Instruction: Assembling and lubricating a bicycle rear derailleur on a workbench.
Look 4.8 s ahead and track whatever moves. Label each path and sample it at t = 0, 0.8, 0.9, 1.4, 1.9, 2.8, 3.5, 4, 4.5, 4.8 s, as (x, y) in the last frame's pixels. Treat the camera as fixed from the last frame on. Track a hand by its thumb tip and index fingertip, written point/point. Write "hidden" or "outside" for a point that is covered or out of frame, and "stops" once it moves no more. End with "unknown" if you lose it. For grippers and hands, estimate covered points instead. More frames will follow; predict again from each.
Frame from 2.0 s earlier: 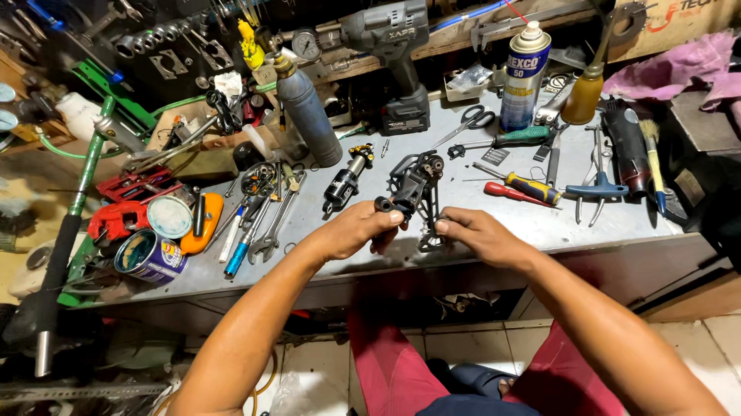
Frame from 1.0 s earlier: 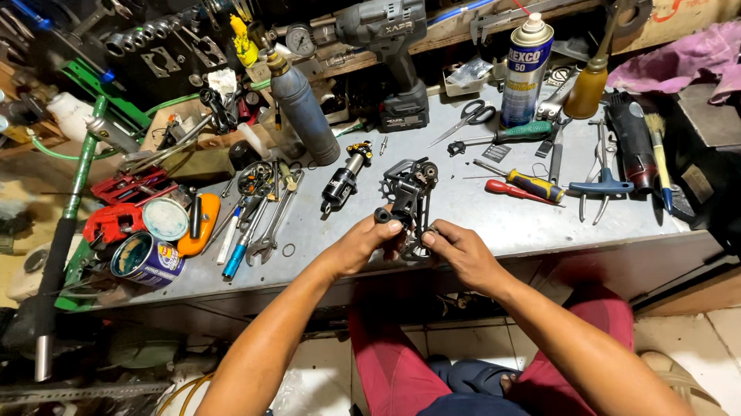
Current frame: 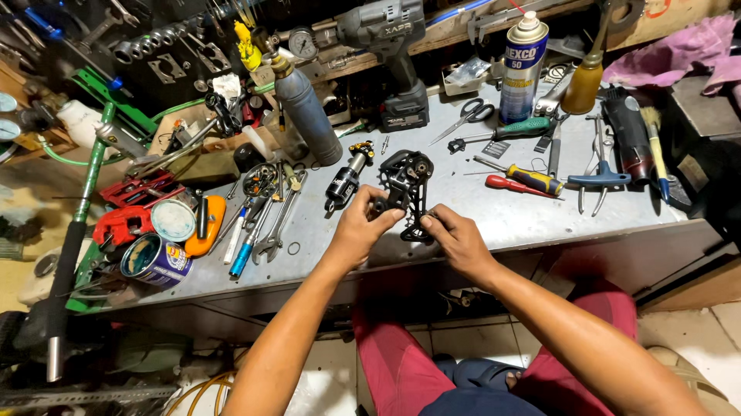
black bicycle rear derailleur: (405, 192) (416, 204) (417, 203) (419, 202) (412, 209) (412, 209) (412, 209) (416, 197) (417, 191) (416, 191)
yellow and dark blue screwdriver: (527, 178) (527, 178) (527, 178) (527, 178) (527, 178) (527, 178) (527, 178) (514, 173) (554, 150) (562, 144)
left hand: (400, 210)/(386, 199) (430, 208)/(412, 199) (431, 208)/(413, 199) (432, 210)/(415, 195) (414, 293)/(409, 272) (368, 352)/(340, 338) (425, 222)/(409, 190) (420, 205)/(409, 178) (415, 202)/(409, 179) (415, 202)/(409, 179)
right hand: (424, 219)/(426, 229) (444, 201)/(446, 189) (445, 201)/(447, 193) (445, 202)/(448, 188) (589, 322)/(600, 297) (644, 307)/(639, 310) (519, 224)/(515, 213) (527, 181)/(523, 171) (567, 156)/(565, 144) (569, 154)/(569, 143)

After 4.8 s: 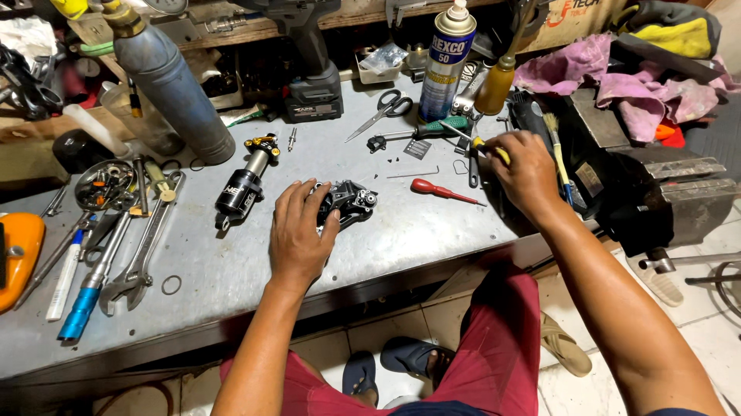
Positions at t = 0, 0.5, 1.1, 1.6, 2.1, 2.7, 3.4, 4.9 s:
black bicycle rear derailleur: (343, 206) (341, 207) (359, 216) (350, 217) stops
yellow and dark blue screwdriver: (484, 147) (469, 141) (483, 151) stops
small wire retaining clip: (460, 166) hidden hidden (397, 222) (400, 233) (404, 231) (394, 225) hidden
left hand: (336, 213)/(328, 185) (335, 212)/(329, 187) (342, 215)/(354, 198) (381, 221)/(385, 211) (392, 233)/(388, 218) (376, 238)/(374, 237) (369, 241)/(365, 232) (371, 238)/(352, 206)
right hand: (488, 156)/(489, 145) (459, 170)/(465, 168) (419, 203)/(423, 200) (411, 216)/(405, 218) (399, 228)/(402, 232) (403, 235)/(404, 232) (400, 227)/(402, 227) (379, 214)/(382, 215)

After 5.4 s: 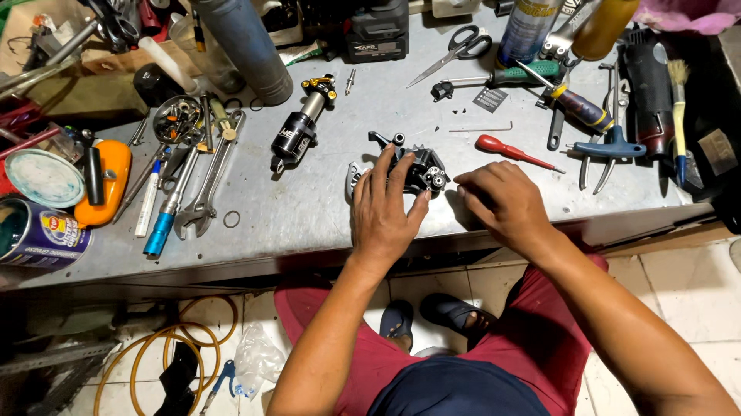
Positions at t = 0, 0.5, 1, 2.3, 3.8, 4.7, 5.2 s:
right hand: (459, 190)/(459, 181) (453, 207)/(447, 195) (460, 193)/(447, 182) (460, 200)/(451, 191) (457, 204)/(446, 190) (460, 197)/(443, 179) (460, 198)/(443, 180)

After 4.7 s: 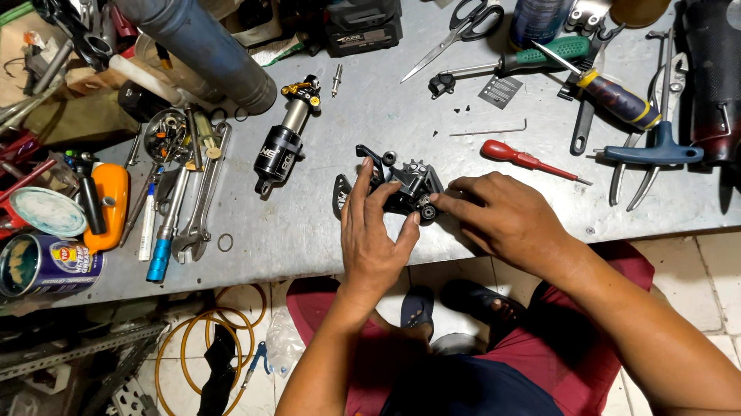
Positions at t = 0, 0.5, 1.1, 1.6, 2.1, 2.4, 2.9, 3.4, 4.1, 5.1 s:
yellowish grease syringe: (206, 135) (206, 135) (206, 135) (206, 135) (206, 135) (206, 135) (206, 135) (193, 130) (170, 120) (526, 223)
left hand: (416, 215)/(398, 187) (415, 215)/(395, 187) (415, 213)/(396, 185) (406, 211)/(394, 180) (376, 257)/(355, 226) (358, 238)/(334, 207) (337, 205)/(323, 182) (228, 144)/(193, 120) (209, 153)/(183, 133) (413, 213)/(395, 177)
right hand: (458, 216)/(437, 198) (458, 218)/(438, 198) (457, 218)/(441, 205) (461, 197)/(452, 182) (467, 190)/(456, 173) (457, 189)/(458, 185) (467, 182)/(469, 176) (470, 188)/(473, 188) (470, 188)/(475, 188) (540, 238)/(545, 219)

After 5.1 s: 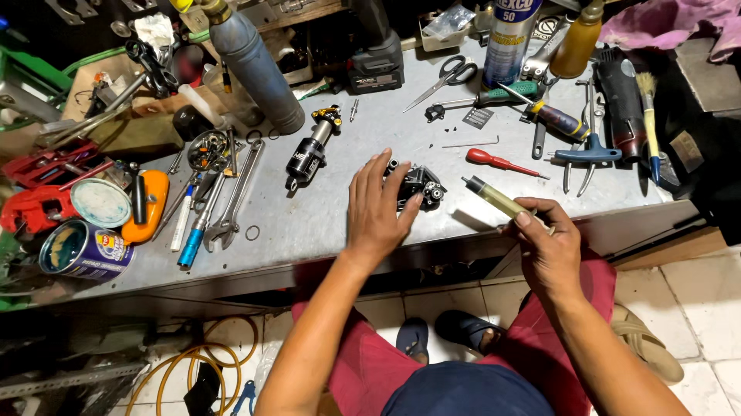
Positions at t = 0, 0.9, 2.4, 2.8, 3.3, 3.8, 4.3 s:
yellowish grease syringe: (505, 203) (497, 212) (481, 194) (481, 196) (478, 200) (481, 198) (487, 195)
right hand: (515, 212)/(519, 203) (502, 219)/(518, 210) (488, 190)/(498, 185) (487, 195)/(499, 189) (481, 205)/(492, 199) (488, 197)/(501, 190) (505, 190)/(517, 186)

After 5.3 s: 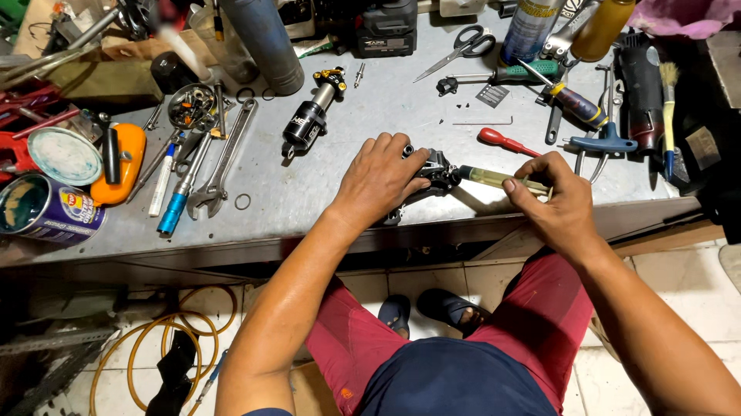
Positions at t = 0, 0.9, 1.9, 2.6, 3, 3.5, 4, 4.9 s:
black bicycle rear derailleur: (426, 177) (427, 177) (428, 185) (412, 170) (407, 169) (407, 175) (414, 178) (423, 190)
yellowish grease syringe: (499, 180) (497, 169) (497, 177) (527, 127) (524, 118) (531, 125) stops
left hand: (428, 182)/(423, 155) (426, 181)/(423, 154) (432, 186)/(419, 161) (404, 177)/(400, 148) (400, 185)/(398, 149) (404, 181)/(398, 153) (408, 192)/(405, 158) (414, 208)/(410, 173)
right hand: (507, 180)/(521, 173) (506, 163)/(520, 159) (507, 179)/(521, 173) (534, 136)/(538, 121) (530, 140)/(536, 125) (456, 194)/(444, 171) (468, 189)/(455, 166) (477, 203)/(460, 193)

